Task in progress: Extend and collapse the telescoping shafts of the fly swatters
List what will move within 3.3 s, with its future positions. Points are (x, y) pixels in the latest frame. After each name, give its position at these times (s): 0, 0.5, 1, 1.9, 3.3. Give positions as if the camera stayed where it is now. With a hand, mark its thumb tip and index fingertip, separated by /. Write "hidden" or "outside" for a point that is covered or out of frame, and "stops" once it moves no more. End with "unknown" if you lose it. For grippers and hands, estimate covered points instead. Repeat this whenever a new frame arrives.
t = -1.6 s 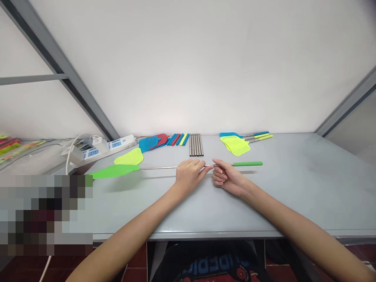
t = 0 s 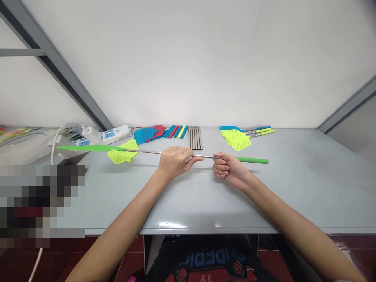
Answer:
green telescoping fly swatter: (167, 154) (170, 153) (174, 153) (176, 152) (173, 158)
left hand: (200, 158)/(187, 160) (200, 159)/(185, 159) (197, 157)/(183, 158) (203, 159)/(200, 155) (208, 164)/(205, 164)
right hand: (215, 154)/(227, 163) (216, 154)/(229, 163) (219, 153)/(231, 162) (217, 156)/(226, 166) (212, 160)/(218, 170)

